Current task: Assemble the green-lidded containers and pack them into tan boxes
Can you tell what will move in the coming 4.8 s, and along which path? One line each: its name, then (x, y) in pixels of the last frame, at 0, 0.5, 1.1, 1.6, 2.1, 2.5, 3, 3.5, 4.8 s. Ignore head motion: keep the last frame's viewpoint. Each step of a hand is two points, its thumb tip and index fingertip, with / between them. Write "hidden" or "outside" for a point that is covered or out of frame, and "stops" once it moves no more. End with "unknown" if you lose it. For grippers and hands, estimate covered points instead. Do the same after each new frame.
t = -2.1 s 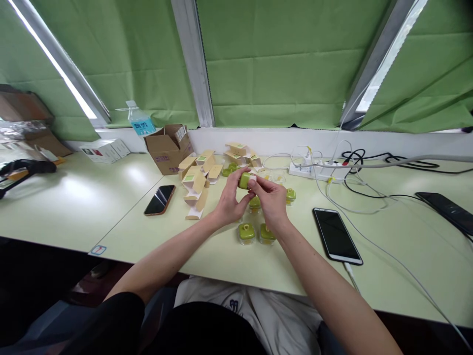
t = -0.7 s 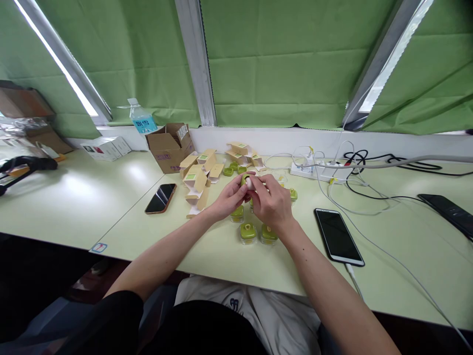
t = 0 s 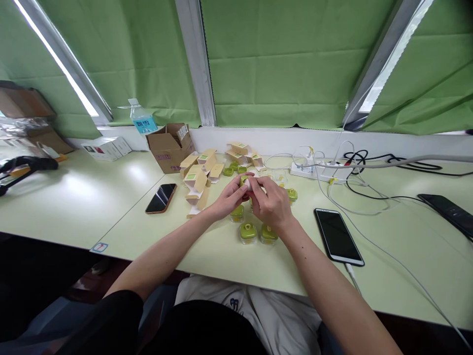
green lid with ring: (244, 181) (244, 182) (242, 181) (241, 181) (241, 180) (238, 174) (230, 177) (234, 179) (236, 181)
white cylindrical insert: (248, 184) hidden hidden hidden (241, 186) (242, 179) (237, 176) (241, 178) (243, 180)
clear container base with yellow piece: hidden hidden hidden hidden hidden hidden (281, 184) hidden (263, 190)
left hand: (249, 184)/(255, 176) (250, 184)/(254, 176) (252, 186)/(251, 172) (249, 192)/(253, 173) (244, 195)/(253, 174) (239, 184)/(248, 170) (244, 184)/(233, 169) (248, 186)/(236, 171) (248, 189)/(239, 173)
right hand: (252, 188)/(247, 177) (252, 190)/(244, 178) (252, 188)/(242, 172) (250, 188)/(240, 171) (247, 191)/(237, 178) (250, 187)/(251, 164) (294, 188)/(285, 182) (282, 185)/(284, 182) (256, 195)/(244, 174)

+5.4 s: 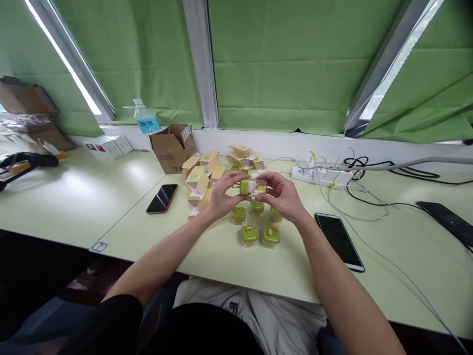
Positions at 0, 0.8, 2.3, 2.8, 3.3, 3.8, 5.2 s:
green lid with ring: (244, 187) (246, 188) (252, 181) (235, 188) (236, 195) stops
clear container base with yellow piece: (259, 188) (257, 188) (256, 187) (235, 194) (236, 201) stops
left hand: (255, 196)/(251, 178) (254, 200)/(254, 175) (254, 190)/(252, 176) (238, 194)/(240, 186) (237, 202)/(237, 193) (232, 192)/(235, 184) unknown
right hand: (253, 197)/(257, 180) (249, 197)/(255, 181) (245, 192)/(257, 178) (273, 188)/(268, 185) (271, 189)/(268, 188) (272, 189)/(269, 189) (257, 185)/(249, 185)

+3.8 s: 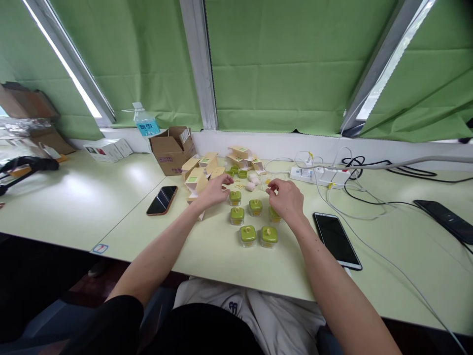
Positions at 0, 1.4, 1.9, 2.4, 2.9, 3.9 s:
green lid with ring: hidden hidden (217, 173) (222, 172) (235, 175) (248, 188)
right hand: (270, 190)/(267, 189) (255, 186)/(247, 186) (242, 183)/(238, 179) (244, 183)/(239, 180) (257, 174)/(256, 174) (256, 185)/(250, 189)

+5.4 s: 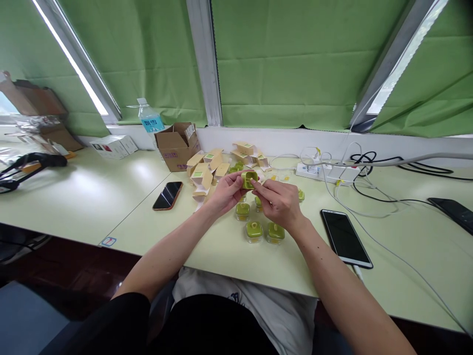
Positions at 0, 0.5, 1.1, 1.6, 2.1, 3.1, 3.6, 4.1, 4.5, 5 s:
green lid with ring: (250, 180) (251, 182) (251, 185) (251, 181) (251, 182) (249, 173) (245, 174) (240, 171) (237, 170) (247, 178)
left hand: (242, 176)/(253, 173) (242, 179)/(255, 176) (245, 183)/(254, 177) (244, 178)/(255, 176) (245, 179)/(254, 177) (247, 175)/(247, 165) (250, 180)/(244, 166) (244, 172)/(238, 164) (233, 164)/(237, 166) (249, 175)/(250, 169)
right hand: (257, 188)/(248, 182) (256, 188)/(247, 184) (255, 192)/(244, 188) (259, 189)/(246, 186) (257, 190)/(245, 189) (264, 182)/(258, 172) (262, 182)/(261, 182) (256, 184)/(251, 179) (255, 175)/(252, 171) (252, 183)/(255, 173)

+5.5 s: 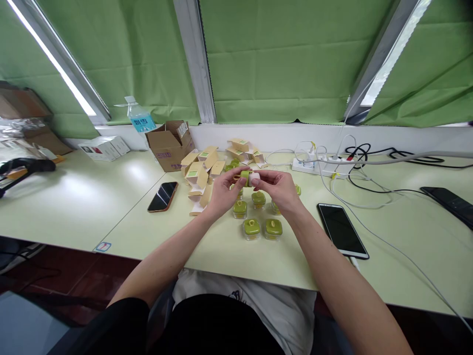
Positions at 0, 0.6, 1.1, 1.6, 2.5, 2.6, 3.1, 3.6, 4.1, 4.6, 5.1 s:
white cylindrical insert: (254, 178) (256, 178) (253, 178) (252, 179) (251, 179) (251, 179) (249, 181) stops
left hand: (249, 176)/(250, 169) (251, 179)/(253, 172) (255, 187)/(250, 164) (245, 185)/(248, 162) (248, 186)/(246, 166) (248, 186)/(246, 166) (246, 186)/(243, 168) (247, 185)/(247, 166) (246, 188)/(253, 177) (247, 182)/(252, 183) (248, 186)/(251, 179)
right hand: (247, 180)/(249, 172) (249, 177)/(250, 174) (246, 175)/(248, 173) (244, 177)/(247, 175) (245, 179)/(248, 173) (245, 179)/(248, 173) (243, 180)/(244, 174) (251, 187)/(237, 174) stops

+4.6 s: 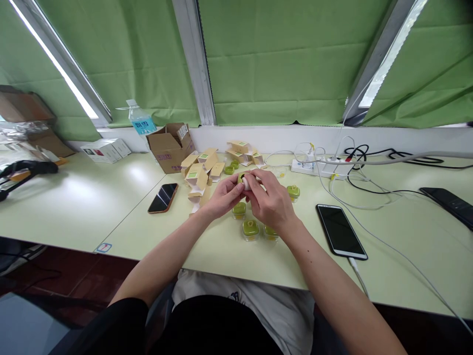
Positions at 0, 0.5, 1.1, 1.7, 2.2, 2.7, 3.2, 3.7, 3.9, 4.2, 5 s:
green lid with ring: (242, 179) (240, 181) (242, 179) (239, 182) (240, 181) (241, 180) (240, 180) (235, 172) (238, 175) (239, 177) (241, 178)
white cylindrical insert: (246, 184) (244, 182) (246, 182) (245, 183) (244, 183) (245, 182) (244, 181) (243, 171) (245, 175) (247, 176) (249, 178)
left hand: (245, 183)/(250, 185) (246, 187)/(249, 181) (245, 186)/(251, 172) (247, 185)/(245, 176) (244, 188)/(248, 173) (246, 186)/(250, 172) (240, 177)/(250, 172) (242, 184)/(236, 164) (244, 187)/(240, 167) (246, 188)/(242, 169) (247, 188)/(244, 168)
right hand: (249, 188)/(239, 175) (248, 190)/(238, 175) (248, 186)/(242, 170) (249, 187)/(240, 179) (248, 187)/(238, 172) (247, 184)/(240, 173) (245, 185)/(239, 172) (281, 179)/(274, 177) (275, 181)/(271, 177) (276, 184)/(274, 182) (254, 184)/(259, 166)

